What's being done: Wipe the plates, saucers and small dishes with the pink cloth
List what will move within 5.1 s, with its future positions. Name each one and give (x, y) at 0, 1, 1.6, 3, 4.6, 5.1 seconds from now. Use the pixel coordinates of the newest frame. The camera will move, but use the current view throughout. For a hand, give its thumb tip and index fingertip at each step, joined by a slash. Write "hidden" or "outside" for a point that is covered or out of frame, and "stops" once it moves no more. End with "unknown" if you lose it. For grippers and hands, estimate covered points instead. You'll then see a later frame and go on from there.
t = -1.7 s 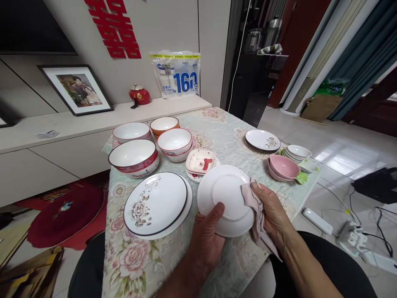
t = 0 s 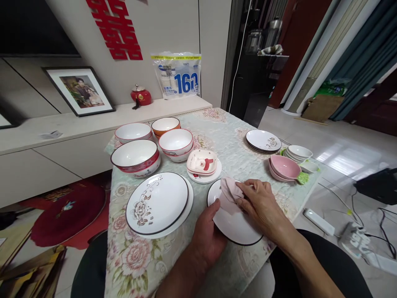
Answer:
white floral plate with dark rim: (236, 212) (237, 212) (238, 213) (230, 200) (260, 138) (259, 138)
pink cloth: (231, 195) (221, 192) (225, 188) hidden (245, 201) (245, 201)
left hand: (221, 198)/(230, 195) (213, 193)/(228, 190) (215, 195)/(229, 193) (208, 193)/(220, 186) (229, 206)/(239, 197) (231, 208)/(241, 199)
right hand: (241, 196)/(234, 183) (230, 198)/(220, 191) (235, 198)/(226, 192) (247, 210)/(242, 213) (259, 135)/(255, 137) unknown

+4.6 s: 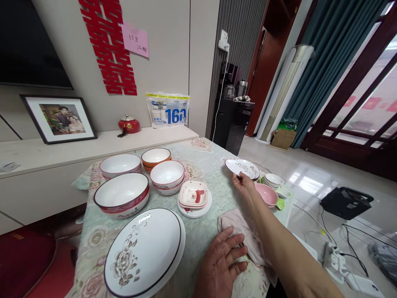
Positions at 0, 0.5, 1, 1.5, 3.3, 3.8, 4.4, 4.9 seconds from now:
white floral plate with dark rim: (143, 252) (143, 252) (143, 252) (143, 252) (226, 249) (235, 249) (241, 258) (240, 255)
left hand: (225, 242)/(233, 230) (227, 243)/(234, 232) (227, 243)/(236, 234) (236, 257)/(238, 246) unknown

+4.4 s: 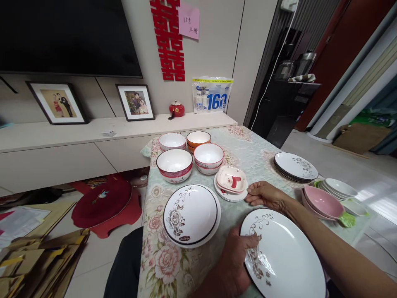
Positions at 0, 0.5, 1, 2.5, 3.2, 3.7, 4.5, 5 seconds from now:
white floral plate with dark rim: (282, 256) (282, 253) (277, 247) (270, 239) stops
pink cloth: hidden hidden hidden (269, 253) (282, 254) (269, 249) (294, 258) (298, 279)
left hand: (263, 242)/(261, 223) (261, 240)/(260, 219) (259, 232)/(256, 218) (261, 258)/(260, 225) (261, 258)/(259, 214) (261, 261)/(260, 218) (243, 212)/(261, 212) (242, 211)/(263, 212)

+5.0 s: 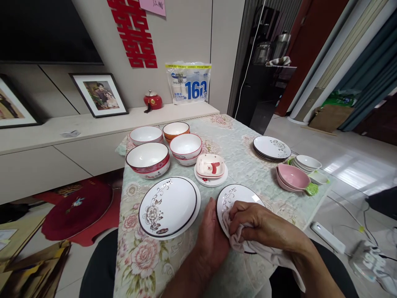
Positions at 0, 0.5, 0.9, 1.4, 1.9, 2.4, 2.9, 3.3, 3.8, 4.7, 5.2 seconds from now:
white floral plate with dark rim: (243, 218) (244, 220) (246, 222) (244, 220) (242, 221) (241, 222) (244, 224) (245, 227) (244, 225) (240, 221) (235, 218)
pink cloth: (261, 249) (260, 232) (224, 203) (262, 230) (228, 204) (222, 203) (269, 241) (219, 202) (262, 233) (238, 194) (231, 196)
left hand: (217, 197)/(236, 194) (221, 201)/(229, 193) (230, 223)/(226, 199) (234, 225)/(231, 194) (227, 212)/(224, 196) (223, 203)/(223, 194) (230, 211)/(229, 194) (230, 227)/(223, 201) (231, 219)/(228, 194) (229, 212)/(226, 193) (214, 197)/(225, 194)
right hand: (239, 231)/(229, 235) (248, 189)/(245, 188) (232, 199)/(222, 191) (255, 192)/(254, 196) (232, 202)/(224, 199) (231, 209)/(222, 207) (254, 197)/(252, 197) (231, 203)/(214, 193) (252, 196)/(247, 194) (239, 196)/(235, 191) (235, 197)/(233, 199)

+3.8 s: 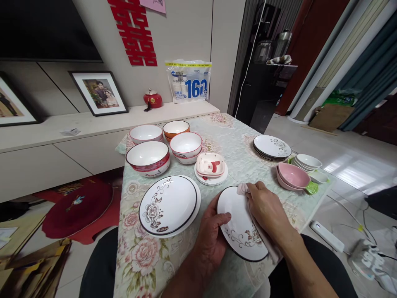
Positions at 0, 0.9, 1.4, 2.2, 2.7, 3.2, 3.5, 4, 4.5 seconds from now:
white floral plate with dark rim: (244, 223) (240, 220) (236, 216) (237, 218) (238, 221) (236, 217) stops
pink cloth: (262, 232) (238, 192) (231, 194) (265, 244) (225, 186) (264, 245) (222, 202) (265, 239) (266, 240)
left hand: (231, 217)/(228, 193) (230, 210)/(226, 191) (214, 195)/(225, 193) (217, 198)/(225, 194) (224, 202)/(221, 192) (223, 201)/(218, 189) (216, 197)/(225, 193) (215, 196)/(228, 193) (215, 196)/(231, 194)
right hand: (253, 194)/(247, 193) (240, 195)/(236, 190) (235, 196)/(233, 198) (246, 195)/(246, 197) (233, 192)/(223, 183) (250, 195)/(251, 200) (222, 211)/(220, 212) (245, 196)/(240, 191) (241, 215)/(232, 215)

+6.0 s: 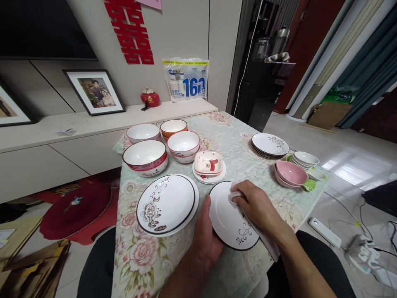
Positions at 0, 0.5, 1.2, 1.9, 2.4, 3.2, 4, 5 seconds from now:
white floral plate with dark rim: (234, 215) (235, 216) (235, 216) (234, 217) (234, 217) (235, 217) (235, 216) (238, 205)
pink cloth: (264, 236) (268, 233) (234, 196) (257, 237) (272, 254) (251, 248) (255, 247) (241, 204)
right hand: (238, 197)/(231, 194) (249, 212)/(239, 210) (235, 197)/(229, 189) (235, 195)/(228, 191) (245, 226)/(235, 223) (224, 217)/(213, 214) (223, 218)/(214, 217) (246, 217)/(229, 202)

